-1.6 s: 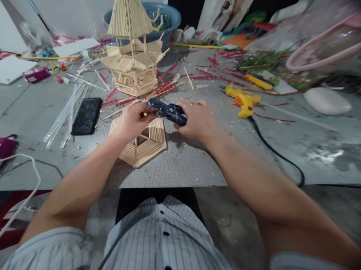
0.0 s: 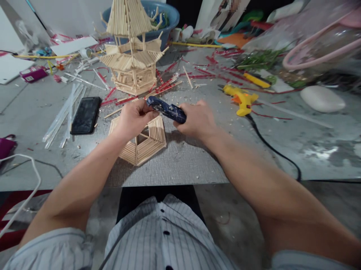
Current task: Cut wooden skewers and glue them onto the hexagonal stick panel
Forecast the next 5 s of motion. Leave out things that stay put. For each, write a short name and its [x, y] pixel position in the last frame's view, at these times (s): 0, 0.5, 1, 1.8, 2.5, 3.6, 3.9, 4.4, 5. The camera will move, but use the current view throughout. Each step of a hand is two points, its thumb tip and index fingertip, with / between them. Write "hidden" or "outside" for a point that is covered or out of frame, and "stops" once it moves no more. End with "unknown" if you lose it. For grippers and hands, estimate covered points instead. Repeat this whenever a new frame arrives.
dark blue cutting pliers: [174, 112] [179, 105] [179, 107] [179, 109] stops
short wooden skewer piece: hidden [154, 108] [148, 132] stops
left hand: [156, 114]/[151, 115] [156, 111]/[157, 117] [147, 134]/[143, 137] [145, 140]/[141, 144] [144, 140]/[141, 145] [145, 140]/[141, 144] [146, 139]/[142, 143] [144, 141]/[141, 145] [145, 141]/[140, 145]
right hand: [174, 121]/[174, 116] [178, 115]/[178, 101] [176, 118]/[177, 102] [175, 119]/[173, 102] stops

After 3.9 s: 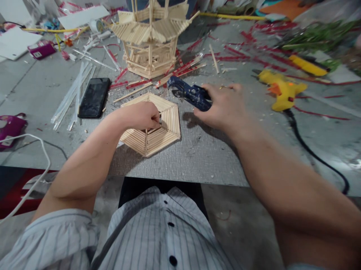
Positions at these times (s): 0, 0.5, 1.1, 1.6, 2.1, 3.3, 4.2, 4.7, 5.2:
dark blue cutting pliers: [199, 96] [198, 96] [198, 97] [198, 96] [196, 97] [194, 99] stops
short wooden skewer piece: [160, 122] [159, 122] [159, 123] [160, 122] [170, 97] hidden hidden hidden [171, 94]
left hand: [156, 128]/[151, 132] [154, 130]/[150, 134] [155, 130]/[150, 134] [154, 126]/[152, 131] [171, 102]/[170, 103] unknown
right hand: [190, 109]/[190, 87] [190, 108]/[189, 87] [190, 109]/[190, 88] [191, 109]/[193, 90] [193, 110]/[191, 88] [192, 111]/[190, 94] [191, 112]/[189, 99] [189, 112]/[190, 102] [189, 110]/[192, 104]

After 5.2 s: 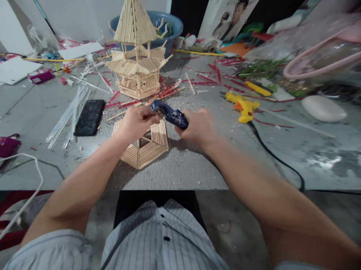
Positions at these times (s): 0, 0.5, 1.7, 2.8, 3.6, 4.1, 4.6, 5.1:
dark blue cutting pliers: [176, 118] [180, 114] [176, 117] [186, 107] [184, 113] stops
short wooden skewer piece: [158, 114] [157, 110] hidden [151, 131] [151, 138] stops
left hand: [159, 117]/[157, 121] [155, 114]/[157, 118] [151, 116]/[154, 121] [150, 131]/[148, 135] [146, 143]/[146, 146] stops
right hand: [175, 126]/[177, 121] [179, 124]/[177, 108] [176, 127]/[175, 114] [182, 117]/[187, 107] [179, 122]/[183, 109] stops

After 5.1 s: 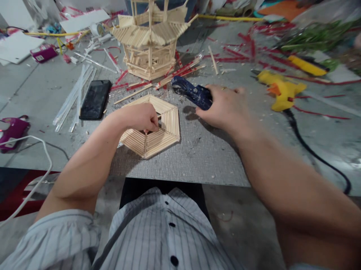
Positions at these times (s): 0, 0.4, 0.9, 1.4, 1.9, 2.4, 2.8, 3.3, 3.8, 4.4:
dark blue cutting pliers: [200, 95] [200, 96] [200, 97] [199, 100] [199, 103] [198, 105] [198, 105] [195, 107] [187, 117] [187, 117]
short wooden skewer piece: [159, 125] [159, 125] [159, 127] [158, 131] [160, 132] [159, 131] [158, 131] [162, 127] [164, 113] [161, 113]
left hand: [156, 131]/[152, 135] [155, 131]/[152, 135] [157, 132]/[154, 135] [157, 132]/[155, 136] [155, 132]/[156, 138] [155, 133]/[156, 139] [154, 132]/[156, 138] [160, 126]/[161, 131] [161, 112]/[156, 119] [162, 111]/[158, 117]
right hand: [194, 108]/[197, 91] [193, 108]/[197, 90] [193, 109]/[198, 90] [193, 111]/[197, 93] [192, 111]/[195, 95] [193, 113]/[194, 97] [193, 113]/[194, 97] [192, 115]/[192, 98] [185, 124]/[183, 107] [184, 123]/[183, 112]

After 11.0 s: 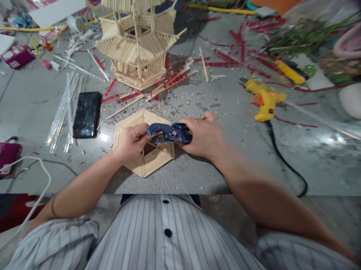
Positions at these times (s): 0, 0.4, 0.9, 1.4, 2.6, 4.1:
dark blue cutting pliers: [179, 133] [179, 135] [179, 134] [190, 117] [187, 122] [188, 117]
short wooden skewer piece: [155, 134] [154, 136] [155, 138] [156, 140] [154, 146] [153, 146]
left hand: [154, 133]/[148, 142] [153, 134]/[149, 143] [154, 136]/[151, 143] [155, 141]/[155, 144] [151, 148]/[151, 155] [150, 148]/[150, 153]
right hand: [178, 138]/[177, 128] [178, 141]/[178, 130] [179, 140]/[182, 135] [186, 126]/[189, 112] [180, 128]/[184, 113] [177, 126]/[193, 108]

